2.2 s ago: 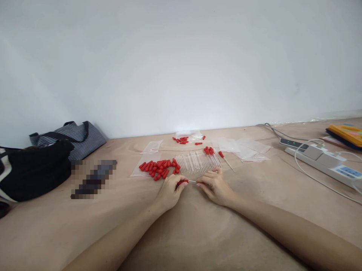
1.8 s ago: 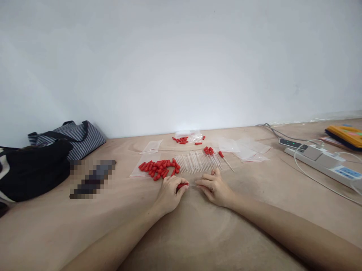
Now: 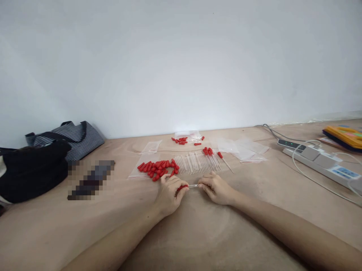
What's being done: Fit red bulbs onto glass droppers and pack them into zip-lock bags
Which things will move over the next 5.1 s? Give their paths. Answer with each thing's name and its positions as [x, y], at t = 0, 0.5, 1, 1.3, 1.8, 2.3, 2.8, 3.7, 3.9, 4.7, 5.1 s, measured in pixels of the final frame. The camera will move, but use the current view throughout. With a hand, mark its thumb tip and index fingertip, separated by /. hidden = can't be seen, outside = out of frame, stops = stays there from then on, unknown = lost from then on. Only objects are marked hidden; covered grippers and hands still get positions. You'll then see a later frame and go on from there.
red rubber bulb: [182, 187] [217, 151] [217, 153] [216, 154] [216, 154] [216, 154] [216, 154] [216, 154] [216, 154] hidden hidden
glass dropper tube: [195, 186] [224, 159] [223, 161] [224, 161] [224, 162] [225, 164] [225, 164] [225, 164] [225, 164] hidden hidden
red rubber bulb: hidden hidden hidden [170, 174] [177, 180] [184, 185] [181, 182] [182, 186] [182, 187] [216, 153] [217, 154]
glass dropper tube: hidden hidden hidden hidden [213, 164] [198, 180] [194, 181] [195, 186] [194, 187] [224, 161] [223, 161]
left hand: [187, 187]/[188, 190] [175, 177]/[174, 175] [173, 174]/[172, 174] [172, 174]/[171, 173] [177, 180]/[177, 181] [185, 186]/[188, 187] [184, 184]/[186, 183] [187, 187]/[188, 188] [188, 188]/[188, 190] [175, 178]/[176, 172] [175, 177]/[177, 171]
right hand: [200, 186]/[198, 191] [224, 158]/[223, 162] [221, 159]/[220, 160] [217, 156]/[219, 160] [214, 162]/[214, 166] [202, 184]/[201, 182] [201, 182]/[201, 185] [199, 186]/[198, 190] [198, 186]/[198, 193] [223, 160]/[220, 160] [221, 161]/[222, 161]

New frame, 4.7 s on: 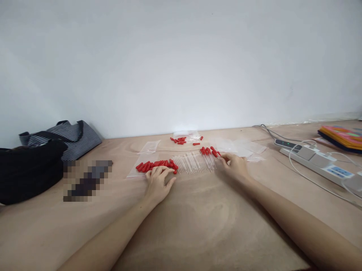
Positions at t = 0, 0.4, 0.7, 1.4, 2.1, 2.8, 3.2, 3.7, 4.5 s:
red rubber bulb: hidden hidden hidden [170, 172] [178, 182] [180, 179] [179, 182] [180, 186] [181, 188]
glass dropper tube: hidden hidden hidden hidden [200, 179] [195, 179] [193, 182] [193, 184] [193, 185]
left hand: [174, 177]/[175, 171] [173, 177]/[175, 171] [173, 176]/[177, 171] [170, 174]/[170, 173] [183, 188]/[184, 182] [182, 181]/[184, 178] [184, 183]/[185, 182] [186, 186]/[187, 186] [188, 186]/[190, 187]
right hand: [222, 159]/[219, 159] [219, 161]/[220, 161] [216, 157]/[215, 159] [214, 157]/[216, 158] [211, 179]/[214, 180] [199, 179]/[201, 181] [198, 184]/[196, 186] [203, 184]/[195, 185] [196, 182]/[196, 190]

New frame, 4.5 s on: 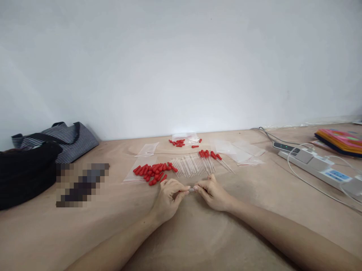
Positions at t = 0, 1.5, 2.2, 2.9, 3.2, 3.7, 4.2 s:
red rubber bulb: hidden [165, 176] [172, 182] [181, 183] [182, 184] [181, 185] [180, 191]
glass dropper tube: hidden hidden hidden [199, 181] [194, 184] [193, 184] [192, 189]
left hand: [187, 190]/[189, 192] [165, 176]/[165, 178] [173, 182]/[173, 185] [181, 185]/[185, 185] [183, 186]/[186, 185] [183, 186]/[185, 187] [185, 191]/[186, 193]
right hand: [195, 186]/[195, 194] [210, 150]/[212, 151] [210, 144]/[212, 146] [204, 185]/[198, 184] [198, 187]/[193, 187] [197, 189]/[191, 188] [203, 190]/[190, 189]

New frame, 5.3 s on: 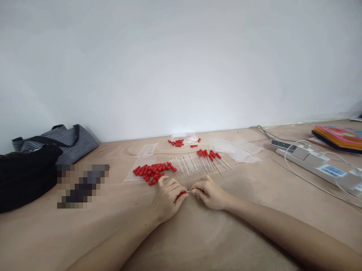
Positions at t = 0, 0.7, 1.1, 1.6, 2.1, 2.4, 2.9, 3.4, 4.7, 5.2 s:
red rubber bulb: [182, 193] [217, 155] [216, 154] hidden hidden hidden hidden hidden hidden hidden
glass dropper tube: [192, 192] [224, 162] hidden hidden hidden hidden hidden hidden hidden hidden
red rubber bulb: hidden hidden hidden hidden hidden hidden [169, 164] [177, 181] [178, 186] [176, 188]
glass dropper tube: hidden hidden hidden hidden hidden hidden hidden [200, 178] [192, 186] [191, 187]
left hand: [187, 193]/[186, 195] [177, 186]/[178, 181] [177, 185]/[178, 183] [177, 186]/[178, 185] [177, 186]/[178, 186] [175, 185]/[176, 183] [171, 171]/[177, 168] [178, 182]/[180, 181] [183, 187]/[184, 187] [182, 189]/[183, 188]
right hand: [193, 191]/[190, 197] [219, 160]/[219, 163] [212, 161]/[213, 162] [214, 160]/[212, 160] [210, 158]/[212, 162] [212, 161]/[214, 165] [222, 164]/[219, 165] [213, 177]/[205, 179] [199, 188]/[193, 188] [198, 188]/[192, 189]

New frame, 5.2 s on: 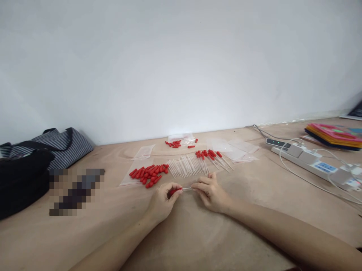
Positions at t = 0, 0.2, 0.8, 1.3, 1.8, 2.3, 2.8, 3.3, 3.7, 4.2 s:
red rubber bulb: [174, 190] [176, 192] [177, 195] [171, 190] [175, 191] [212, 155] hidden hidden hidden hidden
glass dropper tube: [189, 189] [190, 190] [190, 193] [188, 188] [190, 186] [220, 162] hidden hidden hidden hidden
left hand: [180, 191]/[181, 190] [181, 192]/[182, 191] [184, 194]/[186, 195] [180, 189]/[181, 189] [182, 194]/[180, 178] [180, 193]/[178, 180] [180, 194]/[180, 184] [181, 195]/[181, 186] [181, 195]/[181, 187] [169, 181]/[170, 179]
right hand: [197, 190]/[190, 190] [196, 190]/[191, 191] [193, 191]/[195, 201] [197, 188]/[196, 191] [197, 185]/[196, 188] [218, 160]/[218, 164] [208, 161]/[210, 165] [207, 160]/[211, 165] [210, 159]/[212, 165] [208, 164]/[211, 168]

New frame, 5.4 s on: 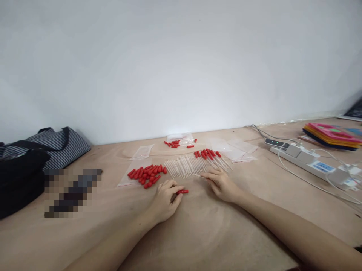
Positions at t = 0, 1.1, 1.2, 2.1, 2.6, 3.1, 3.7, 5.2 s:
red rubber bulb: [182, 192] [178, 189] [178, 189] [179, 195] [179, 195] [185, 173] [212, 153] hidden
glass dropper tube: [201, 176] [191, 189] [190, 189] [190, 192] [189, 193] [197, 174] [218, 160] hidden
left hand: [182, 194]/[187, 191] [183, 189]/[184, 190] [182, 189]/[184, 190] [184, 195]/[185, 198] [187, 195]/[183, 199] [182, 192]/[178, 178] [180, 192]/[181, 187] [173, 188]/[172, 190]
right hand: [208, 180]/[199, 177] [196, 191]/[193, 193] [196, 191]/[192, 193] [194, 192]/[194, 199] [192, 192]/[193, 200] [201, 175]/[198, 177] [213, 158]/[215, 159] [204, 188]/[206, 189]

